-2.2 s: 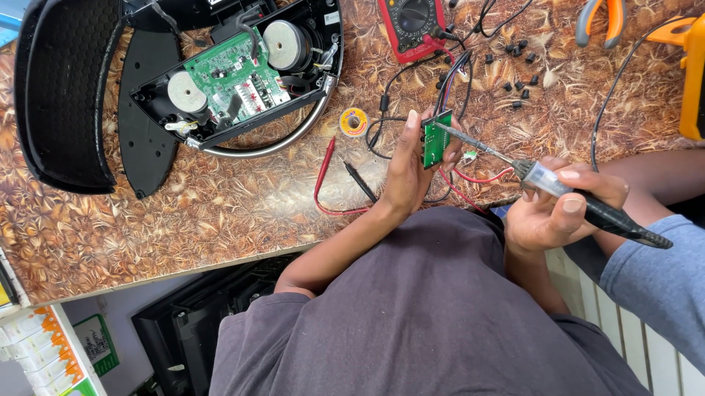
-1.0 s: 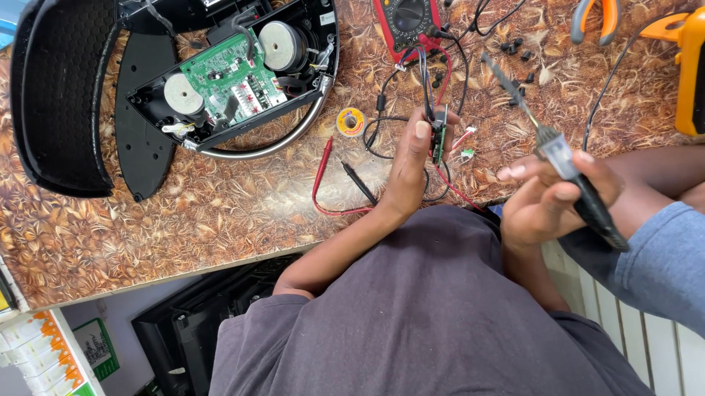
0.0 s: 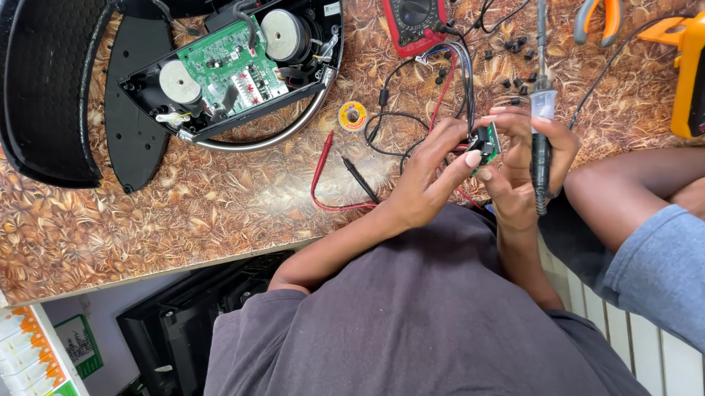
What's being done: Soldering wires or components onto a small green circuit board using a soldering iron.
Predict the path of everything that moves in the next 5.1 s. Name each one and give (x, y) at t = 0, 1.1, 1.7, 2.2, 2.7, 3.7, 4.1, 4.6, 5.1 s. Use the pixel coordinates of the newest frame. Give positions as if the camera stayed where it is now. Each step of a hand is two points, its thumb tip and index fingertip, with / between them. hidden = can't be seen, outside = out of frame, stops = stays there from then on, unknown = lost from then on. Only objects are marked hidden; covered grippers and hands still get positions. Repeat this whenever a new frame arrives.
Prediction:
soldering iron with black handle: (542, 106) (538, 112) (566, 116) (581, 179) (541, 208) (518, 194) stops
small green circuit board with wires: (486, 145) (477, 141) (469, 142) (448, 180) (424, 214) stops
left hand: (476, 159)/(488, 119) (465, 151)/(464, 154) (453, 136)/(455, 142) (434, 159)/(458, 169) (418, 196)/(428, 204) (412, 191)/(429, 207) (411, 191)/(431, 207) (410, 194)/(413, 203) (409, 195)/(412, 202)
right hand: (478, 164)/(539, 120) (470, 161)/(525, 129) (507, 171)/(553, 132) (583, 203)/(608, 182) (576, 211)/(566, 201) (543, 190)/(539, 186) (544, 192)/(539, 187) (541, 191)/(536, 188) (537, 194)/(533, 189)

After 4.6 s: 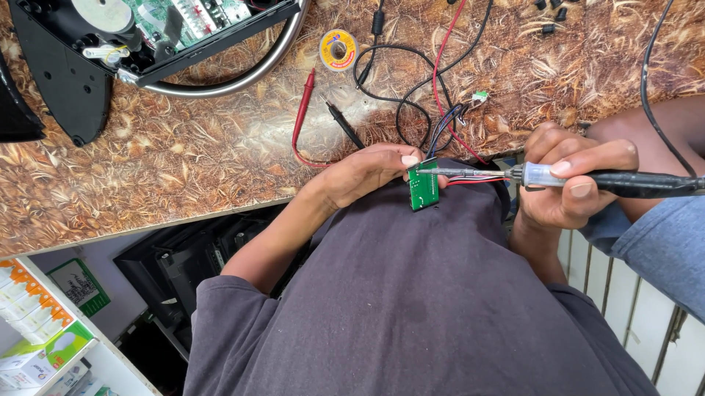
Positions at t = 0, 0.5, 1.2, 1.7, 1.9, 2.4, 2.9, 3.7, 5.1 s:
left hand: (411, 165)/(414, 175) (409, 165)/(412, 173) (410, 165)/(418, 179) (411, 165)/(436, 182) (411, 162)/(410, 177) (412, 163)/(415, 180) (412, 163)/(414, 176) (412, 162)/(419, 183) (413, 159)/(443, 181)

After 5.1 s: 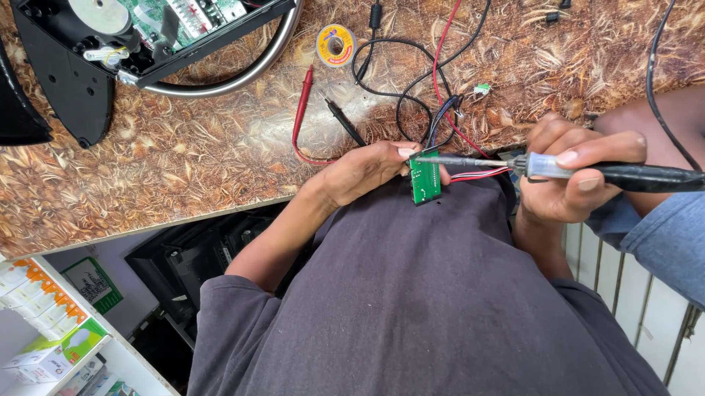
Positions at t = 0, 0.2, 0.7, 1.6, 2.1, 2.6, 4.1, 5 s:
soldering iron with black handle: (548, 166) (552, 127) (456, 102) (532, 116) (558, 174) (551, 174) (610, 103) (549, 75)
small green circuit board with wires: (425, 177) (428, 175) (428, 164) (430, 175) (430, 172) (430, 174) (421, 164) (469, 120)
left hand: (409, 156)/(440, 178) (412, 155)/(438, 180) (415, 128)/(432, 147) (413, 161)/(421, 161) (413, 155)/(421, 158) (410, 159)/(418, 162) (400, 145)/(407, 146) (442, 116)/(450, 101)
right hand: (590, 174)/(576, 157) (572, 158)/(571, 123) (463, 132)/(458, 96) (538, 143)/(542, 107) (607, 177)/(567, 165) (597, 176)/(559, 164) (590, 120)/(613, 103) (453, 151)/(537, 71)

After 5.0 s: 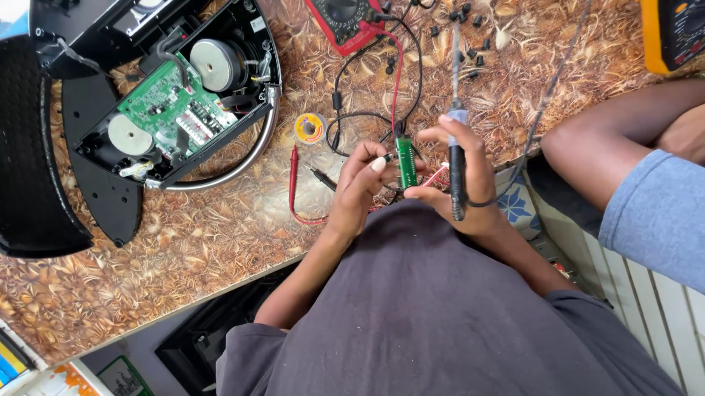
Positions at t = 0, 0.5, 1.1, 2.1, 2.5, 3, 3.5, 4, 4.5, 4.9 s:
soldering iron with black handle: (457, 119) (462, 118) (479, 112) (475, 96) (465, 101) (476, 107) (470, 113) (482, 116) (485, 117) (594, 172)
small green circuit board with wires: (405, 163) (428, 151) (444, 137) (424, 124) (412, 117) stops
small black component with metal pins: (389, 157) (415, 154) (415, 158) (394, 137) (402, 113) (424, 141) (434, 148) (441, 151) (435, 163) (417, 162)
left hand: (386, 164)/(394, 152) (409, 158)/(412, 150) (409, 167)/(412, 154) (389, 144)/(391, 134) (401, 120)/(399, 111) (427, 153)/(423, 134) (432, 158)/(430, 140) (435, 159)/(436, 141) (429, 167)/(428, 154) (412, 166)/(412, 155)
right hand: (406, 189)/(447, 118) (422, 179)/(459, 118) (439, 169)/(476, 109) (426, 143)/(463, 92) (445, 128)/(449, 97) (441, 155)/(468, 109) (436, 154)/(469, 110) (442, 154)/(482, 113) (441, 161)/(481, 118) (591, 190)/(597, 160)

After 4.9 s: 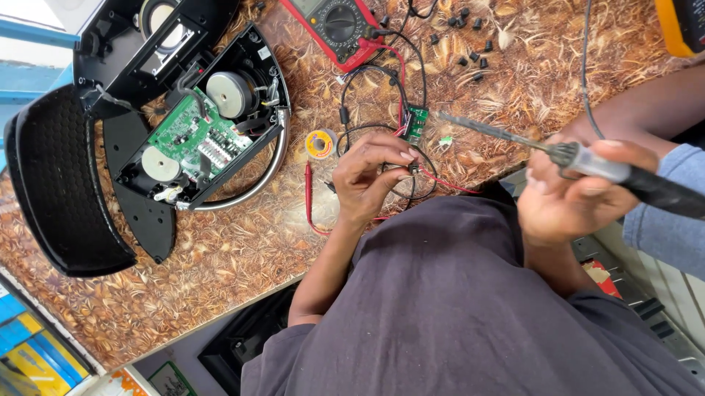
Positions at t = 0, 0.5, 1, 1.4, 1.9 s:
soldering iron with black handle: (597, 166) (583, 175) (571, 173) stops
small black component with metal pins: (413, 167) (411, 187) (410, 190) stops
left hand: (409, 172)/(408, 161) (407, 191)/(408, 179) (404, 191)/(409, 181) (404, 193)/(408, 182) (409, 194)/(412, 185)
right hand: (593, 185)/(601, 153) (607, 182)/(588, 159) (593, 178)/(579, 154) (589, 177)/(578, 161) (586, 173)/(572, 159)

